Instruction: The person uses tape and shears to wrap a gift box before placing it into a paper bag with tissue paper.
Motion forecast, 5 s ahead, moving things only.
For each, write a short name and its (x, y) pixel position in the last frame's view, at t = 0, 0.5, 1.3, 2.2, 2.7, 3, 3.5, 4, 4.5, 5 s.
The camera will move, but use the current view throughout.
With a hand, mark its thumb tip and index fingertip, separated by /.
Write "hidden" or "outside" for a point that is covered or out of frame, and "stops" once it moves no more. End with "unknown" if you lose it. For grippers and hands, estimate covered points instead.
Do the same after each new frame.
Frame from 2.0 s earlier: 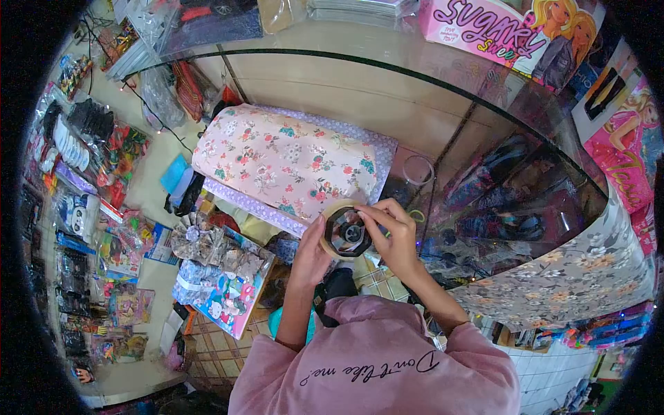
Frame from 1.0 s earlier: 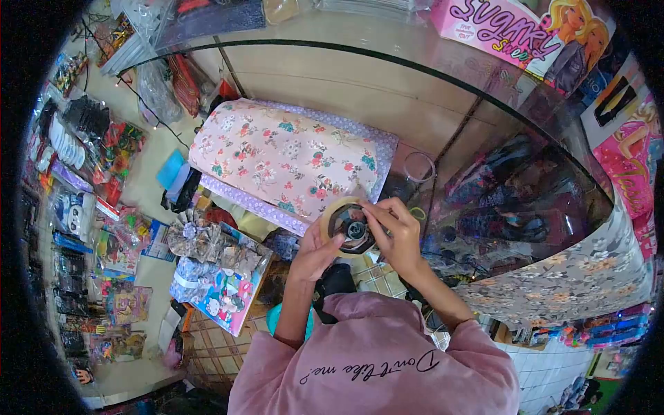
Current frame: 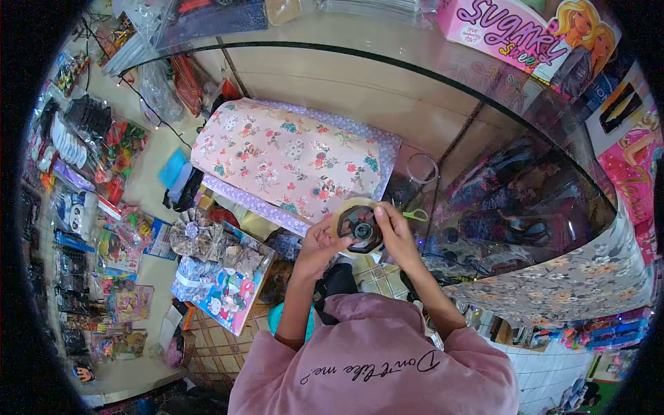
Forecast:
yellowish clear tape roll: (358, 225) (358, 228) (346, 225) (371, 224) (436, 208) (449, 214) (419, 230) (386, 298) (377, 313) (362, 260)
black plastic tape spool: (360, 229) (357, 230) (342, 226) (367, 215) (384, 208) (412, 195) (405, 188) stops
left hand: (350, 241)/(348, 215) (340, 236)/(340, 214) (324, 229)/(332, 214) (348, 218)/(348, 195) (366, 201)/(369, 189) (407, 186)/(400, 187) (396, 192)/(410, 211) (356, 271)/(350, 317) (342, 287)/(331, 330) (322, 238)/(356, 241)
right hand: (376, 209)/(369, 211) (386, 211)/(371, 209) (366, 237)/(360, 224) (395, 216)/(386, 212) (444, 216)/(445, 205) (458, 221)/(459, 216) (452, 229)/(440, 232) (425, 259)/(415, 309) (407, 286)/(411, 324) (401, 236)/(379, 251)

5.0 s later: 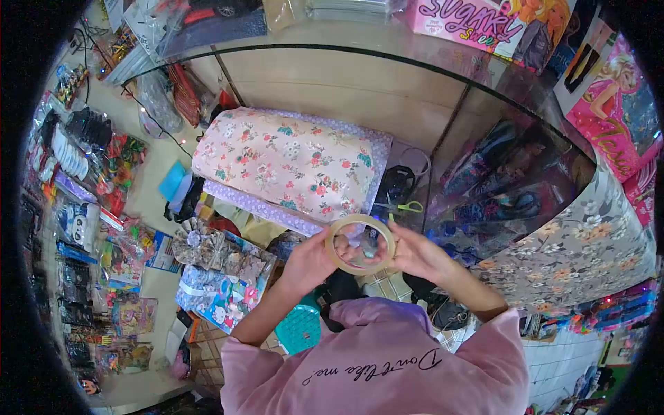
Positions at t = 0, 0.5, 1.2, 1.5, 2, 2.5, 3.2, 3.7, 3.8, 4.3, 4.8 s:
yellowish clear tape roll: (360, 245) (357, 248) (367, 279) (371, 251) (360, 242) (367, 289) (356, 230) (361, 254) (363, 250) (383, 219) (375, 202)
left hand: (320, 226)/(353, 227) (330, 230)/(339, 249) (343, 261)/(341, 302) (328, 221)/(350, 240) (330, 218)/(348, 230) (344, 259)/(345, 297) (319, 212)/(342, 214) (338, 224)/(355, 248) (340, 219)/(360, 242) (369, 227)/(371, 212) (357, 210)/(358, 194)
right hand: (395, 220)/(376, 235) (392, 219)/(365, 243) (396, 241)/(414, 281) (392, 213)/(404, 241) (393, 202)/(379, 237) (391, 250)/(412, 280) (388, 210)/(381, 229) (388, 210)/(395, 240) (389, 207)/(396, 237) (408, 195)/(398, 203) (396, 192)/(418, 163)

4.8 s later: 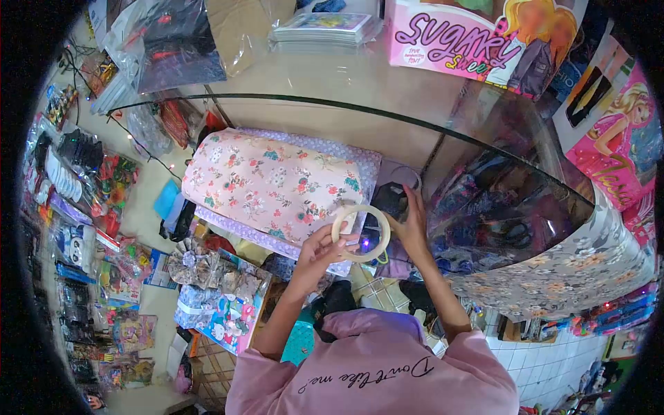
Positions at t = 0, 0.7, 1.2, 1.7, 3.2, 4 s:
yellowish clear tape roll: (361, 232) (350, 228) (342, 236) (343, 242) (346, 241) (357, 248)
black plastic tape spool: (390, 200) (356, 235) (343, 242) (345, 250) (349, 249) (359, 257)
left hand: (343, 242)/(344, 223) (327, 238)/(328, 218) (342, 248)/(322, 219) (345, 259)/(330, 226) (349, 249)/(342, 237) (359, 262)/(357, 236)
right hand: (385, 215)/(407, 185) (355, 258)/(367, 211) (348, 261)/(358, 214) (363, 248)/(358, 234) (360, 240)/(352, 231) (367, 251)/(362, 242)

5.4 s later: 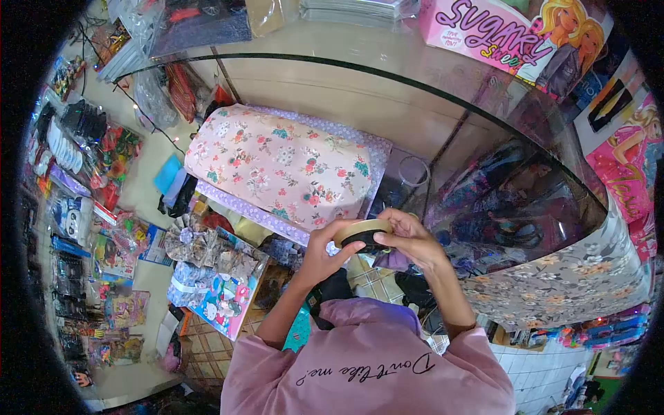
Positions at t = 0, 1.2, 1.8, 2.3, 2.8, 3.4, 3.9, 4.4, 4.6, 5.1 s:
yellowish clear tape roll: (363, 231) (385, 228) (341, 192) (340, 203) (334, 216) (336, 210) stops
black plastic tape spool: (365, 242) (391, 241) (398, 201) stops
thin white tape roll: (413, 171) (413, 171) (413, 171) (413, 166) (374, 184) (335, 211) stops
left hand: (362, 245)/(359, 224) (374, 213)/(380, 206) (309, 178)/(322, 164) (306, 193)/(321, 182) (302, 204)/(317, 192) (300, 203)/(310, 187) (296, 200)/(310, 185) stops
right hand: (375, 238)/(376, 226) (408, 233)/(406, 223) (416, 189)/(415, 181) (422, 178)/(420, 174) (385, 218)/(380, 209) (363, 252)/(344, 235) (355, 246)/(341, 235) (356, 248)/(340, 237) (356, 249)/(340, 237) (353, 246)/(349, 222)

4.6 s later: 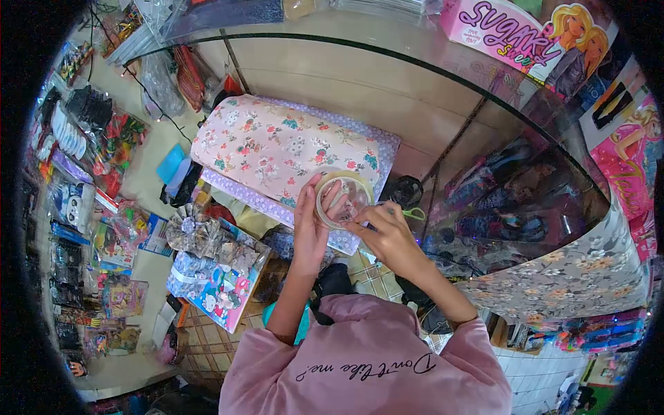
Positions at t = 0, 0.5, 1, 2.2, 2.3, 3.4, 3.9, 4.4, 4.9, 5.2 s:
yellowish clear tape roll: (342, 199) (342, 200) (344, 202) (354, 209) (358, 205) (323, 168) stops
black plastic tape spool: (406, 191) (406, 191) (406, 191) (406, 191) (406, 191) (410, 187) (393, 209) (384, 215) (366, 225) (335, 228)
thin white tape roll: (342, 201) (341, 201) (344, 199) (362, 202) (367, 201) (415, 185) (401, 208) (389, 216) (369, 229) (331, 231)
left hand: (307, 189)/(320, 176) (306, 189)/(319, 176) (309, 191)/(321, 178) (321, 193)/(333, 182) (330, 191)/(332, 178) (363, 176)/(348, 147) (386, 210)/(384, 187) (375, 213)/(375, 192) (341, 213)/(357, 208) (303, 217)/(320, 208)
right hand: (365, 238)/(350, 226) (363, 235)/(361, 210) (366, 224)/(380, 183) (363, 228)/(385, 175) (364, 234)/(383, 176) (400, 205)/(426, 171) (384, 238)/(409, 182) (377, 241)/(399, 188) (362, 251)/(380, 199) (348, 228)/(342, 200)

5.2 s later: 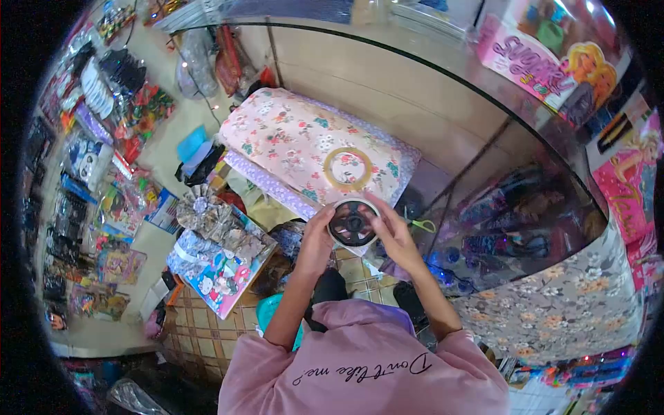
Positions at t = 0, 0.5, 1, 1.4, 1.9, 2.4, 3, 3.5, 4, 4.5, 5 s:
black plastic tape spool: (354, 223) (299, 202) (256, 91) (242, 83) (246, 87) (251, 84) (252, 90) (249, 89) (256, 88) stops
thin white tape roll: (354, 221) (302, 196) (261, 86) (246, 79) (248, 84) stops
left hand: (325, 208)/(342, 203) (274, 175)/(292, 183) (223, 109)/(228, 102) (221, 108)/(221, 104) (231, 94)/(231, 89) (242, 90)/(243, 82) (246, 97)/(246, 95) (230, 98)/(231, 91) (225, 108)/(223, 103) stops
right hand: (366, 224)/(364, 198) (315, 198)/(309, 185) (263, 93)/(263, 76) (252, 80)/(238, 72) (256, 81)/(245, 72) (255, 76)/(248, 71) (254, 83)/(245, 76) (251, 85)/(247, 80) (242, 99)/(245, 98) (239, 110)/(246, 103) (229, 100)/(231, 90)

